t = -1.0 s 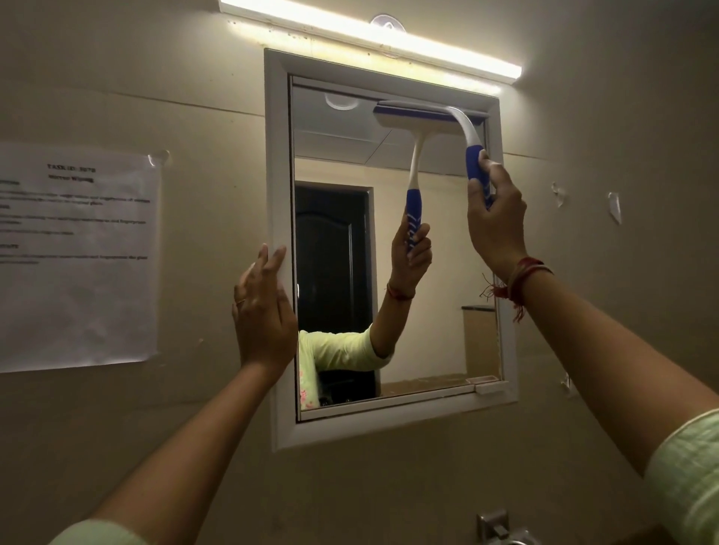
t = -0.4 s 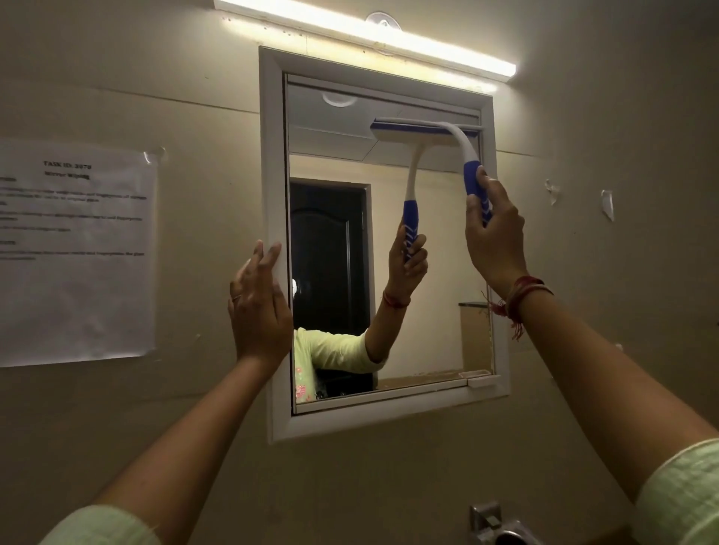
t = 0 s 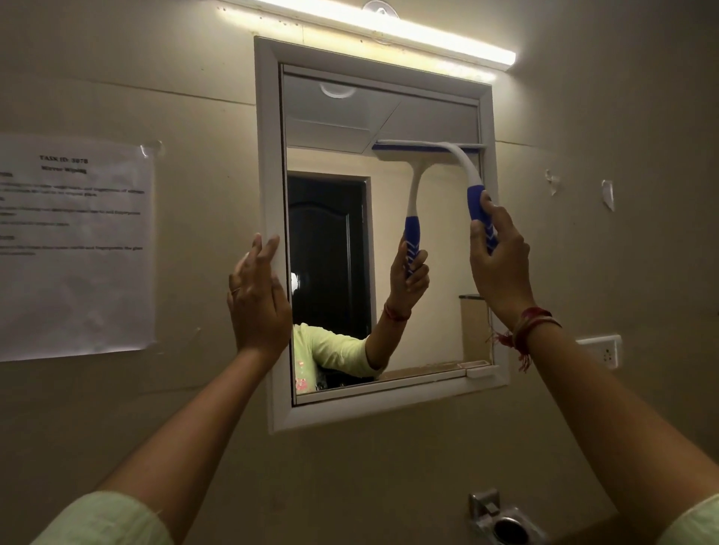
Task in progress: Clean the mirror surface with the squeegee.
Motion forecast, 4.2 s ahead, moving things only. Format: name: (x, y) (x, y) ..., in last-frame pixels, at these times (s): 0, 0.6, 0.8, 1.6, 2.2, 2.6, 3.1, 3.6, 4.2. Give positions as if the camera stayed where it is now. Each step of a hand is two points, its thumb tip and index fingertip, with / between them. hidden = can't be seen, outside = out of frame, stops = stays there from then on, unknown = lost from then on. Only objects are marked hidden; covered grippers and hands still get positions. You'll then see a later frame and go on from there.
blue and white squeegee: (474, 180) (477, 252) (478, 273) (484, 367) (488, 433) (487, 443) stops
right hand: (474, 220)/(487, 192) (476, 298)/(485, 270) (477, 319)/(486, 290) (483, 426)/(491, 391) (488, 496)/(496, 459) (484, 511)/(491, 474) (487, 512)/(495, 472) (497, 524)/(499, 473) (485, 511)/(492, 471)

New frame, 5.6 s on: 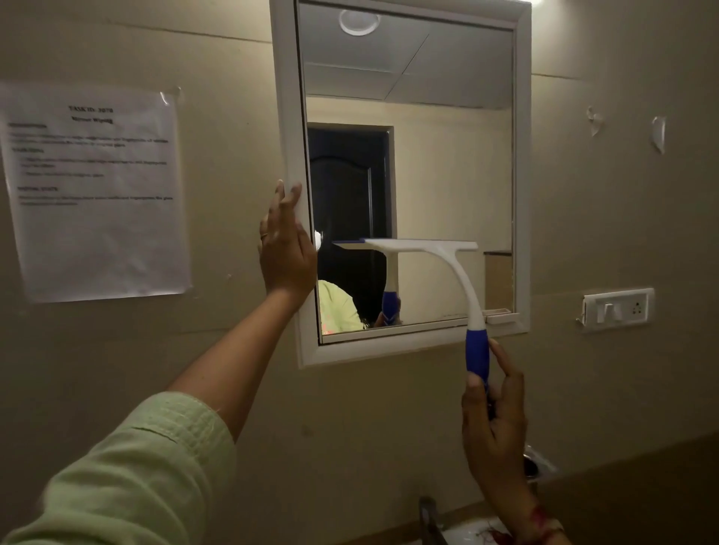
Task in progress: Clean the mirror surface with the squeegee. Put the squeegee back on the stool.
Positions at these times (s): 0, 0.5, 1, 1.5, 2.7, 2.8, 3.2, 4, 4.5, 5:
blue and white squeegee: (475, 319) (484, 282) (513, 287) (495, 326) outside outside outside outside outside outside
left hand: (294, 218)/(294, 185) (294, 217)/(295, 184) (292, 220)/(294, 188) (343, 354)/(316, 329) outside outside outside outside outside outside
right hand: (469, 378)/(483, 343) (485, 348)/(481, 314) (532, 351)/(522, 326) (540, 391)/(520, 372) outside outside outside outside outside outside

